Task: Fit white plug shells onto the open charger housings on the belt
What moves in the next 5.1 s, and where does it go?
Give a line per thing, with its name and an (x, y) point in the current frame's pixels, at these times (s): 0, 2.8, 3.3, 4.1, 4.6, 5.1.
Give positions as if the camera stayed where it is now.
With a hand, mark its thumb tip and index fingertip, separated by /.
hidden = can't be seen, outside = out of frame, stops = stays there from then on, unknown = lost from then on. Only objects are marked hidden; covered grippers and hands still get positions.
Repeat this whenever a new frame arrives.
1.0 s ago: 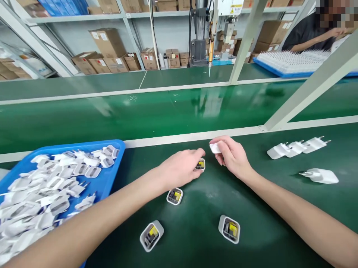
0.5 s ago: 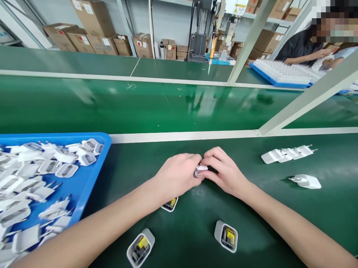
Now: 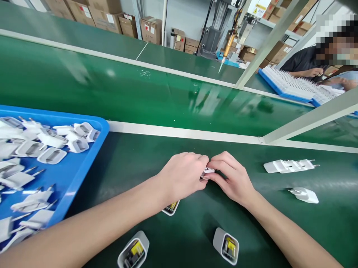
white charger housing: (204, 176) (245, 167) stops
white charger housing: hidden (168, 169) (178, 170) (193, 172) (201, 176) (200, 177)
white pronged plug shell: (209, 171) (259, 167) stops
white pronged plug shell: hidden hidden (209, 165) (200, 173) (216, 169) (211, 176)
right hand: (207, 174)/(207, 171) (286, 162)/(274, 150) (208, 197)/(205, 172) (206, 171)/(205, 168) (213, 168)/(216, 164) (203, 176)/(203, 173)

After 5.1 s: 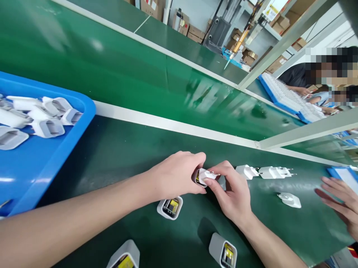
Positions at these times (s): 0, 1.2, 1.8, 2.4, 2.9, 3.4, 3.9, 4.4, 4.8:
white charger housing: (200, 177) (199, 184) (198, 181) (229, 183) (259, 184) stops
white charger housing: (170, 207) (170, 207) (170, 207) (170, 207) (170, 207) (176, 201) (202, 178) (200, 180) (200, 180)
white pronged plug shell: (208, 176) (208, 184) (206, 182) (236, 183) (268, 185) stops
white pronged plug shell: hidden hidden hidden outside (155, 168) (207, 171) (212, 169) (207, 177) (208, 177)
left hand: (206, 190)/(195, 175) (202, 198)/(205, 183) (201, 197)/(203, 183) outside/(16, 146) (155, 204)/(161, 186) (179, 222)/(180, 206) (208, 192)/(205, 183) (207, 191)/(204, 184) (205, 191)/(203, 186)
right hand: (206, 178)/(207, 175) (209, 186)/(204, 181) (206, 188)/(199, 187) unknown

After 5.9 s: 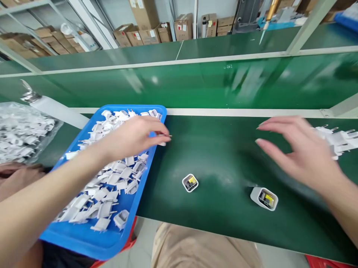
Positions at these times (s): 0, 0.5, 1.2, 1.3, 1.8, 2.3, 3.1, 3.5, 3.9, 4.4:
white charger housing: (190, 182) (190, 182) (226, 145) (232, 149) (230, 150) (241, 153) (234, 152) (231, 151) (235, 150) (235, 152)
white pronged plug shell: (162, 139) (249, 146) (248, 146) (245, 148) (246, 150) (247, 149) (250, 147) (252, 138) (248, 135) (241, 145)
left hand: (168, 139)/(167, 140) (215, 188)/(213, 149) (238, 142)/(235, 144) (241, 144)/(237, 143) (243, 148)/(241, 136) (247, 155)/(245, 141) (237, 155)/(233, 148) (240, 155)/(238, 144) (238, 151)/(237, 140) (238, 151)/(241, 138)
right hand: (261, 144)/(258, 128) (247, 149)/(246, 144) (230, 159)/(235, 142) (229, 157)/(233, 143) (230, 155)/(231, 142) (245, 152)/(247, 151) (235, 153)/(239, 142) (248, 140)/(239, 136) (247, 140)/(248, 133) (242, 147)/(238, 143)

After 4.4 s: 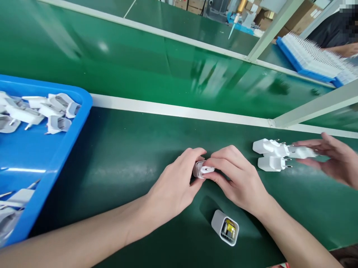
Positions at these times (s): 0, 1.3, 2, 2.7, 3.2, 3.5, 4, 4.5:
white charger housing: (225, 228) (225, 228) (218, 200) (202, 189) (199, 192) (197, 190) (200, 172) (200, 172)
left hand: (203, 173)/(206, 156) (172, 208)/(172, 189) (229, 242)/(231, 212) (204, 201)/(200, 178) (198, 196)/(192, 188) (201, 197)/(196, 190) (4, 148)/(18, 126) (177, 164)/(158, 154)
right hand: (208, 172)/(204, 169) (254, 149)/(255, 150) (217, 202)/(210, 188) (198, 211)/(195, 179) (200, 209)/(194, 184) (198, 208)/(192, 182) (196, 190)/(196, 168) (219, 188)/(231, 176)

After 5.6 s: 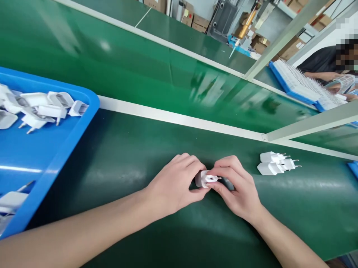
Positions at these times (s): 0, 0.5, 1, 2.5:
white charger housing: (201, 179) (203, 180) (202, 181) (219, 182)
white pronged plug shell: (210, 179) (210, 179) (211, 180) (215, 169)
left hand: (207, 186)/(203, 179) (206, 184)/(203, 180) (209, 186)/(203, 180) (219, 166)/(215, 188)
right hand: (210, 181)/(208, 178) (212, 180)/(208, 177) (209, 182)/(208, 185) (210, 202)/(214, 170)

